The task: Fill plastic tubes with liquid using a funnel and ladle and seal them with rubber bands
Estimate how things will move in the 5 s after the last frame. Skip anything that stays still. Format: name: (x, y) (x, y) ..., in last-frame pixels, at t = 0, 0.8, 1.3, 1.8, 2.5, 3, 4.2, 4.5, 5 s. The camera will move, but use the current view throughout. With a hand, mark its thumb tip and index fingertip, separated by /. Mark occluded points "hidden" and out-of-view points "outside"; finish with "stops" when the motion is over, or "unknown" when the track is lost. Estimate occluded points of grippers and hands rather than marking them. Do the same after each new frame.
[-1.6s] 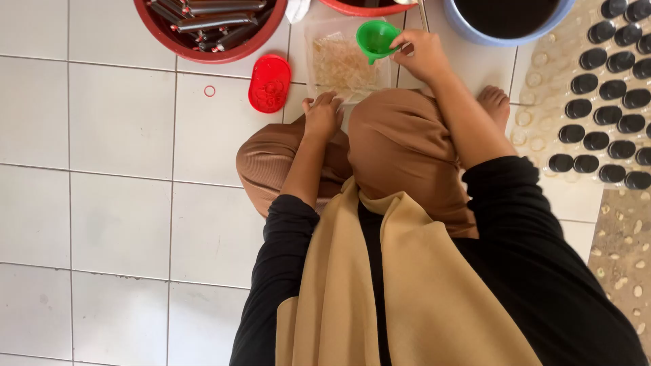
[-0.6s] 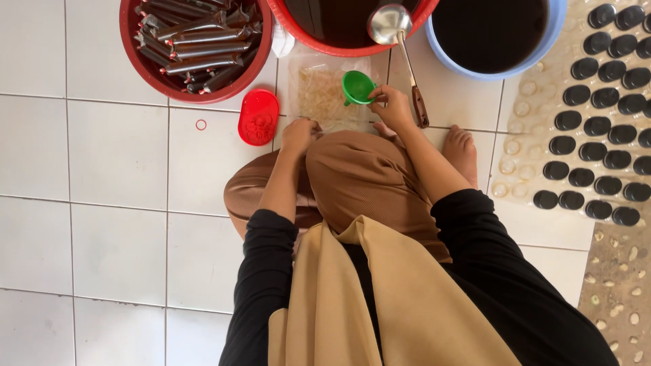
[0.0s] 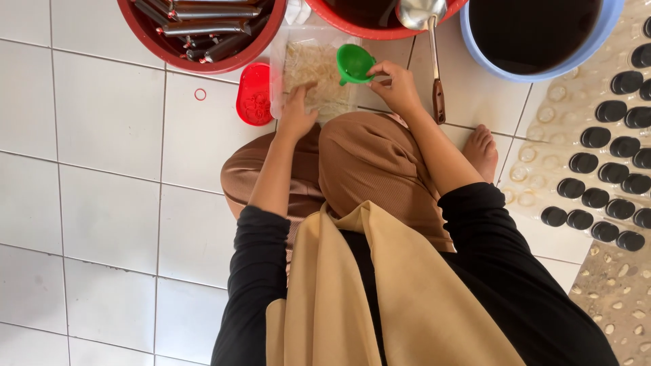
green plastic funnel: (354, 64) (332, 42) (338, 38) (322, 40) (314, 54) stops
clear plastic tube: hidden (300, 80) (310, 84) (299, 80) (295, 90) (293, 91) (298, 90) (300, 95) (299, 98)
left hand: (314, 111)/(316, 84) (282, 82)/(282, 84) (289, 89)/(291, 86) (297, 84)/(286, 76) (286, 92)/(290, 82) (279, 93)/(290, 82) (294, 92)/(290, 82) (298, 94)/(295, 82) (294, 98)/(296, 85)
right hand: (369, 82)/(368, 75) (334, 64)/(343, 65) (323, 71)/(340, 62) (330, 65)/(336, 63) (328, 66)/(332, 70) (324, 69)/(331, 76) (329, 64)/(334, 69) stops

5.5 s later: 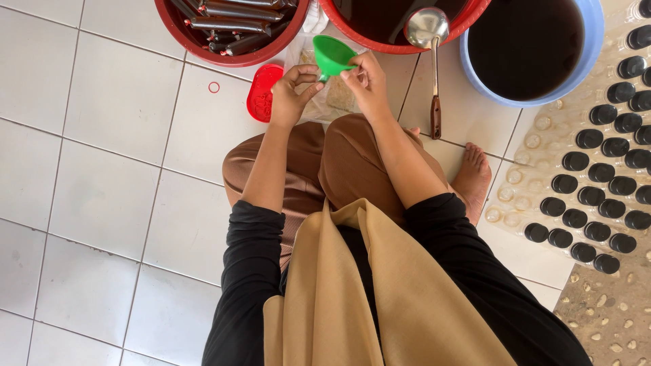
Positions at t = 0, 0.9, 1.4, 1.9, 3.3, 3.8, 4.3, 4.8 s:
green plastic funnel: (333, 56) (349, 6) (363, 30) (364, 31) (368, 28) (366, 31) stops
steel ladle with wooden handle: (434, 67) (436, 65) (445, 57) (436, 35) outside (471, 22) (408, 35) outside
clear plastic tube: (319, 87) (343, 45) (355, 64) (356, 66) (357, 62) (356, 63) stops
left hand: (323, 85)/(315, 70) (361, 32)/(349, 30) (369, 50)/(358, 50) (371, 58)/(363, 51) (369, 51)/(366, 51) (368, 54)/(363, 50) (368, 50)/(358, 54) (364, 54)/(361, 52)
right hand: (342, 70)/(348, 71) (432, 118)/(432, 104) (438, 104)/(439, 83) (447, 51)/(449, 41) outside (477, 22)/(469, 25) (406, 42)/(408, 33) outside

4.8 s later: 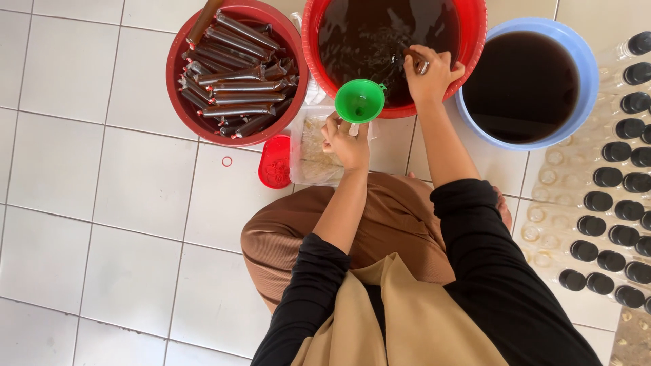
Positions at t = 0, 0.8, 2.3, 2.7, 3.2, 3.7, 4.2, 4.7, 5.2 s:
steel ladle with wooden handle: (412, 59) (447, 85) (429, 59) (443, 102) (391, 101) (383, 56) (439, 70) (437, 106) (404, 96)
right hand: (408, 57)/(408, 49) (443, 80)/(446, 73) (423, 55)/(426, 42) (436, 101)/(440, 87) (392, 124)/(391, 110) (378, 76)/(379, 60) (434, 68)/(439, 55) (426, 107)/(431, 97) (409, 95)/(403, 88)

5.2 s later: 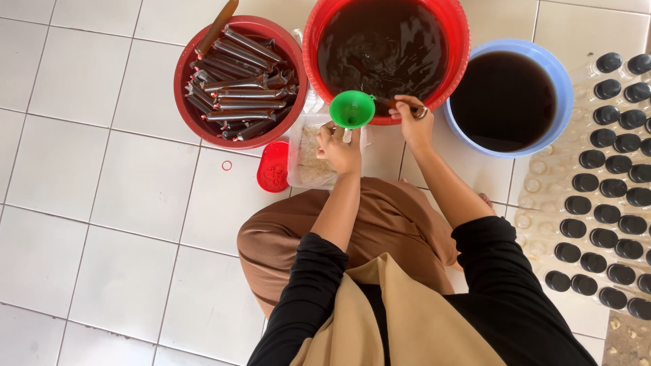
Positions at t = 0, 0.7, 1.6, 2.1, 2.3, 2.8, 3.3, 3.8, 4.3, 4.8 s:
steel ladle with wooden handle: (395, 105) (424, 74) (414, 106) (431, 93) (441, 85) (425, 108) (409, 126) (411, 129) (395, 132) (432, 93)
right hand: (399, 104)/(394, 98) (438, 105)/(436, 96) (433, 120)/(434, 114) (462, 96)/(460, 92) (479, 88)/(478, 85) (474, 112)/(469, 108) (441, 149)/(442, 140) (436, 165)/(439, 152) (423, 186)/(419, 176) (448, 116)/(449, 109)

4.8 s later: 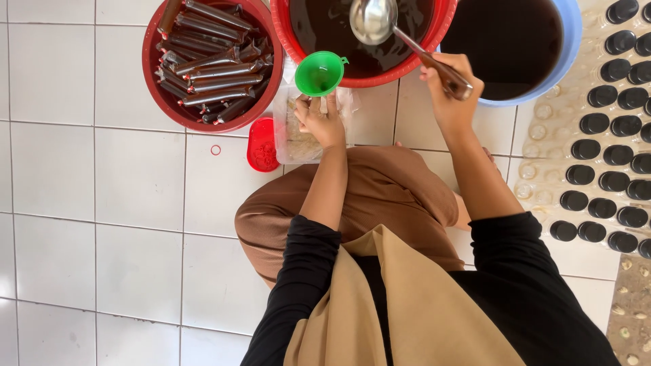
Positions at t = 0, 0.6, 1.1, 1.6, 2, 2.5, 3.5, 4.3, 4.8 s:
green plastic funnel: (319, 74) (320, 72) (324, 72) (329, 81) (330, 83) (327, 83) (318, 80) (303, 76) (313, 73)
steel ladle with wooden handle: (409, 43) (405, 51) (420, 34) (397, 74) (389, 87) (382, 90) (385, 78) (409, 59) (408, 50)
left hand: (331, 91)/(329, 94) (332, 91)/(328, 90) (337, 91)/(329, 92) (339, 92)/(333, 89) (338, 94)/(336, 93) (336, 95)/(332, 90) (332, 95)/(329, 99) (316, 94)/(322, 98) (325, 93)/(326, 100)
right hand: (429, 68)/(431, 60) (428, 56)/(429, 53) (467, 28)/(467, 28) (438, 78)/(439, 71) (420, 114)/(426, 100) (413, 128)/(416, 113) (416, 126)/(415, 110) (421, 68)/(426, 66) (452, 58)/(455, 53)

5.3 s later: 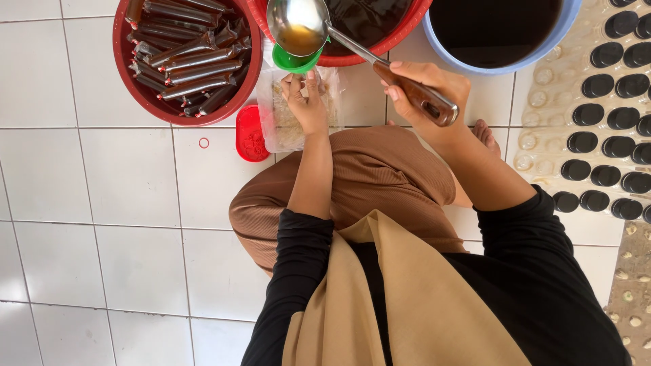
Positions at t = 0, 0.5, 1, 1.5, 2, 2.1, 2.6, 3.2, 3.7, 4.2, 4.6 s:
green plastic funnel: (296, 58) (297, 51) (289, 54) (277, 50) (271, 60) (273, 63) (306, 81) (302, 21) (289, 103) (276, 107) (276, 107)
steel ladle with wooden handle: (361, 54) (389, 27) (422, 26) (408, 48) (395, 79) (394, 73) (398, 63) (380, 58) stops
clear plastic tube: (313, 86) (314, 86) (315, 84) (307, 85) (307, 85) (306, 87) (310, 112) (309, 102) (251, 138) (192, 172) (198, 166)
left hand: (310, 73)/(314, 76) (309, 73)/(315, 80) (301, 76)/(310, 80) (288, 74)/(289, 82) (286, 80)/(285, 78) (293, 81)/(291, 82) (313, 97)/(306, 91) (307, 102)/(308, 97) (256, 124)/(257, 124) (188, 167)/(186, 166) (187, 169)/(184, 168)
right hand: (392, 88)/(395, 70) (437, 42)/(438, 33) (452, 40)/(455, 33) (432, 67)/(436, 58) (412, 126)/(403, 121) (410, 122)/(401, 116) (420, 118)/(403, 108) (338, 20)/(341, 19) (318, 105)/(306, 91) (259, 128)/(258, 130) (269, 133)/(269, 138)

